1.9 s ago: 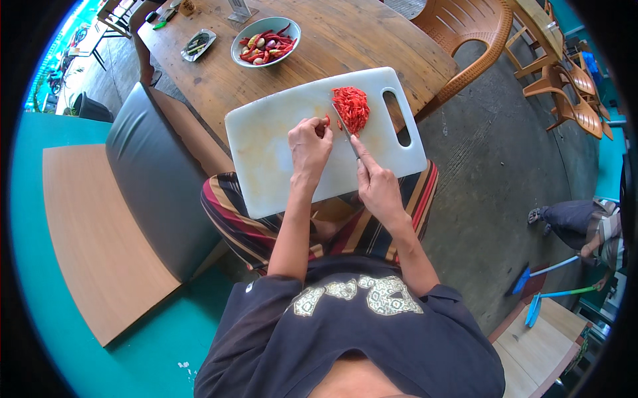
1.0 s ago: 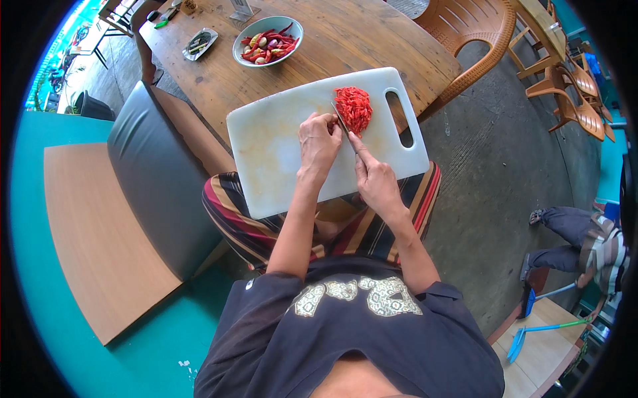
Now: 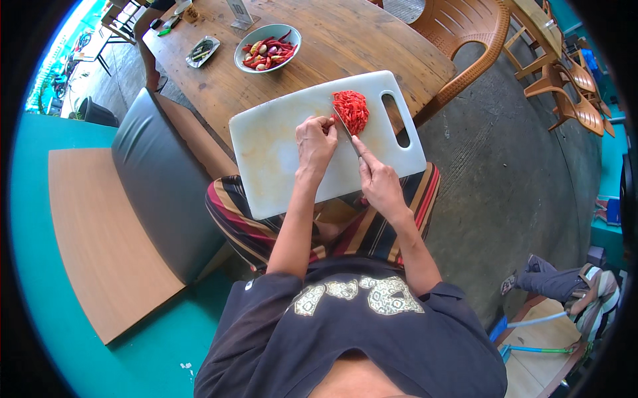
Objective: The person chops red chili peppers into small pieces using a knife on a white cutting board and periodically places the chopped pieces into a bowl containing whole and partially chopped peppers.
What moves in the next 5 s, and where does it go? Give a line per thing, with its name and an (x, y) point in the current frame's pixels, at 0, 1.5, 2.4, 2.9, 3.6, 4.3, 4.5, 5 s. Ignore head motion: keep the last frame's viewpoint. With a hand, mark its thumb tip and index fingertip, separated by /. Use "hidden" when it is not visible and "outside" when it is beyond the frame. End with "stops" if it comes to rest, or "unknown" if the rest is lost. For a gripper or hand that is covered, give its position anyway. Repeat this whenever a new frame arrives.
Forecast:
small kitchen knife: (349, 132) (344, 132) (347, 137) (343, 132) (341, 130) (349, 138) (346, 138) (338, 125)
right hand: (360, 163)/(354, 136) (355, 160)/(350, 135) (360, 159)/(354, 136) (354, 159)/(348, 134) (351, 156)/(345, 134) (360, 164)/(355, 142) (357, 164)/(352, 141) (350, 150)/(343, 127)

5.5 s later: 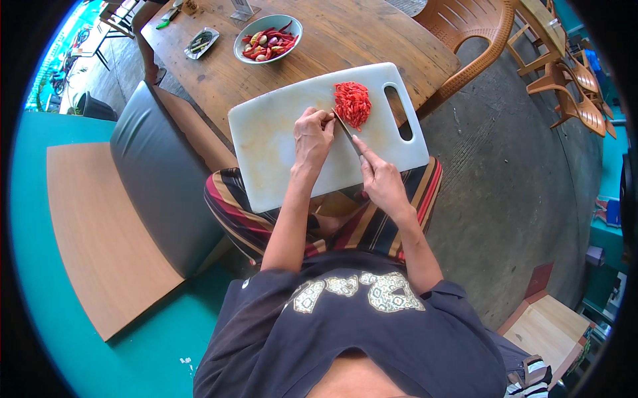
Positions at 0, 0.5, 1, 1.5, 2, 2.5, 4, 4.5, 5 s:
small kitchen knife: (348, 133) (344, 128) (339, 122) (349, 128) (343, 127) (347, 140) (351, 134) stops
left hand: (332, 118)/(329, 116) (331, 119)/(329, 116) (329, 120)/(329, 117) (329, 120)/(328, 118) (330, 121)/(330, 118) (329, 118)/(327, 117) (262, 35)/(260, 32) (268, 42)/(270, 36) (284, 19)/(282, 17)
right hand: (362, 161)/(356, 137) (357, 156)/(350, 131) (351, 151)/(344, 126) (363, 153)/(355, 132) (353, 156)/(348, 134) (360, 166)/(354, 142) (362, 158)/(356, 133) stops

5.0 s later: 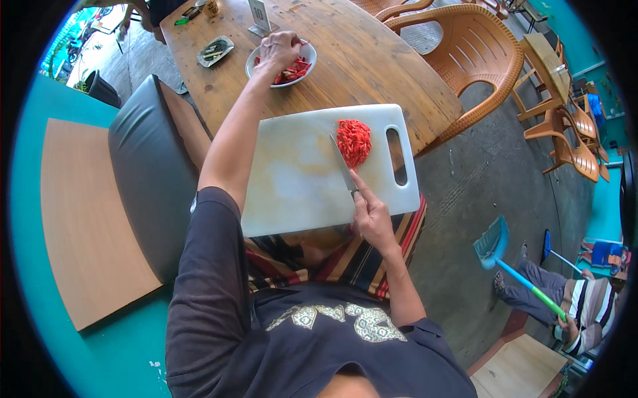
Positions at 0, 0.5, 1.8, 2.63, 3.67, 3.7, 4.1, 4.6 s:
red chili pepper: (299, 43) (280, 83) (316, 159) (326, 153) (332, 151) stops
left hand: (299, 43)/(297, 40) (284, 60)/(281, 57) (311, 165)/(311, 160) (325, 161)/(330, 152) stops

